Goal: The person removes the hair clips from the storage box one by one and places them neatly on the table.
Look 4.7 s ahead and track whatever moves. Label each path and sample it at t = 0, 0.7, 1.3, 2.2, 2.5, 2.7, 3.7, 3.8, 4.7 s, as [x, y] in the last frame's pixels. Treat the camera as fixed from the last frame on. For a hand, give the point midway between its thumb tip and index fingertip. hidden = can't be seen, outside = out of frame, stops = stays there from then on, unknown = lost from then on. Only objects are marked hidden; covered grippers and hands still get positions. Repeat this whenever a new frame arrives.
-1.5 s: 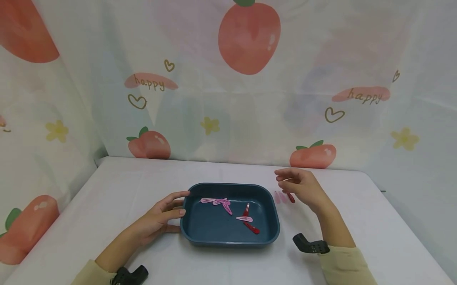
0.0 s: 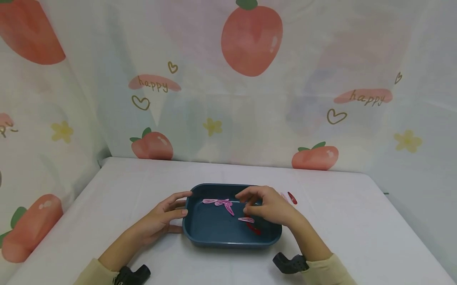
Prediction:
light pink hair clip: [246, 219] [246, 219] [242, 222] [248, 203] [248, 201] [250, 201] [271, 187] [272, 186] [285, 179]
right hand: [247, 205] [246, 216] [244, 217] [250, 190] [253, 189] [254, 190] [273, 180] [274, 178] [288, 176]

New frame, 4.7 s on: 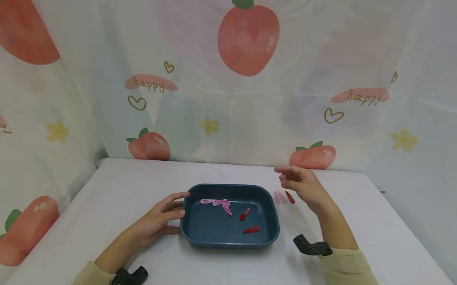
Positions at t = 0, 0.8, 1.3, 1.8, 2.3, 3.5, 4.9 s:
light pink hair clip: [283, 179] [289, 185] [293, 185] [295, 188] [296, 192] hidden [295, 195]
right hand: [286, 176] [294, 175] [298, 175] [300, 178] [301, 184] [296, 175] [249, 206]

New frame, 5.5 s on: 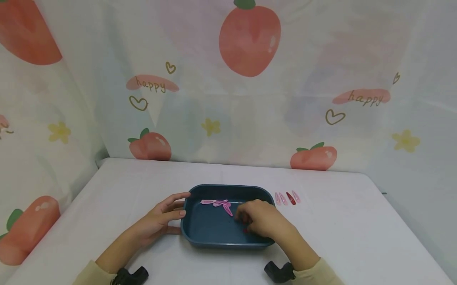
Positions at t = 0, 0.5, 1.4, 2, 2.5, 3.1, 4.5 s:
red hair clip: hidden hidden [243, 195] [257, 188] [252, 191] [261, 183] [293, 181]
right hand: [249, 224] [246, 219] [249, 192] [259, 188] [256, 181] [265, 177] [297, 174]

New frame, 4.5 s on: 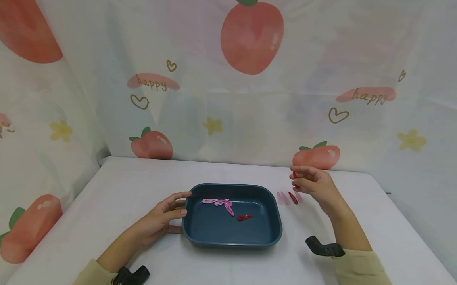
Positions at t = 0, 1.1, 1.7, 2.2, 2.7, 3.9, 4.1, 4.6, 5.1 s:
red hair clip: [295, 180] [303, 192] [304, 197] stops
right hand: [300, 173] [308, 188] [309, 190] [303, 181] [274, 172] [246, 189] [243, 195] [238, 204] [238, 207]

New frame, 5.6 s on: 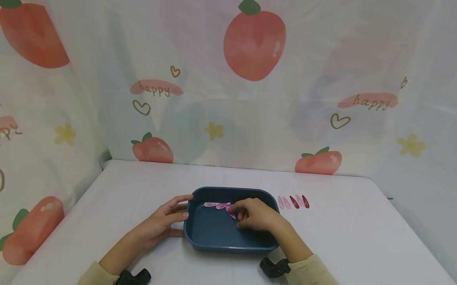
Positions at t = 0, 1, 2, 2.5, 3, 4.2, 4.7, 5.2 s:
red hair clip: hidden hidden hidden [241, 202] [255, 197] [281, 186] [291, 183] [297, 183]
right hand: [241, 219] [244, 216] [248, 210] [248, 200] [258, 191] [286, 181] [297, 178] [303, 178]

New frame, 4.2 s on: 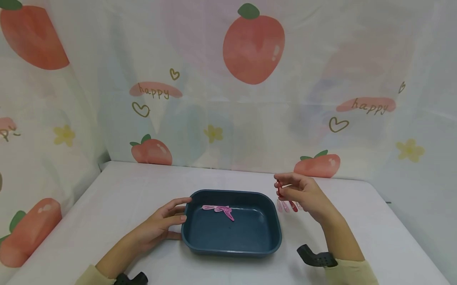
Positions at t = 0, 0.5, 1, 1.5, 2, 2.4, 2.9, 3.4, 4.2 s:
red hair clip: [279, 188] [289, 186] [296, 186] [300, 188] [303, 191] [307, 194] [310, 201] [310, 203] hidden
right hand: [285, 184] [295, 181] [301, 181] [306, 180] [309, 184] [311, 189] [315, 198] [316, 200] [299, 186]

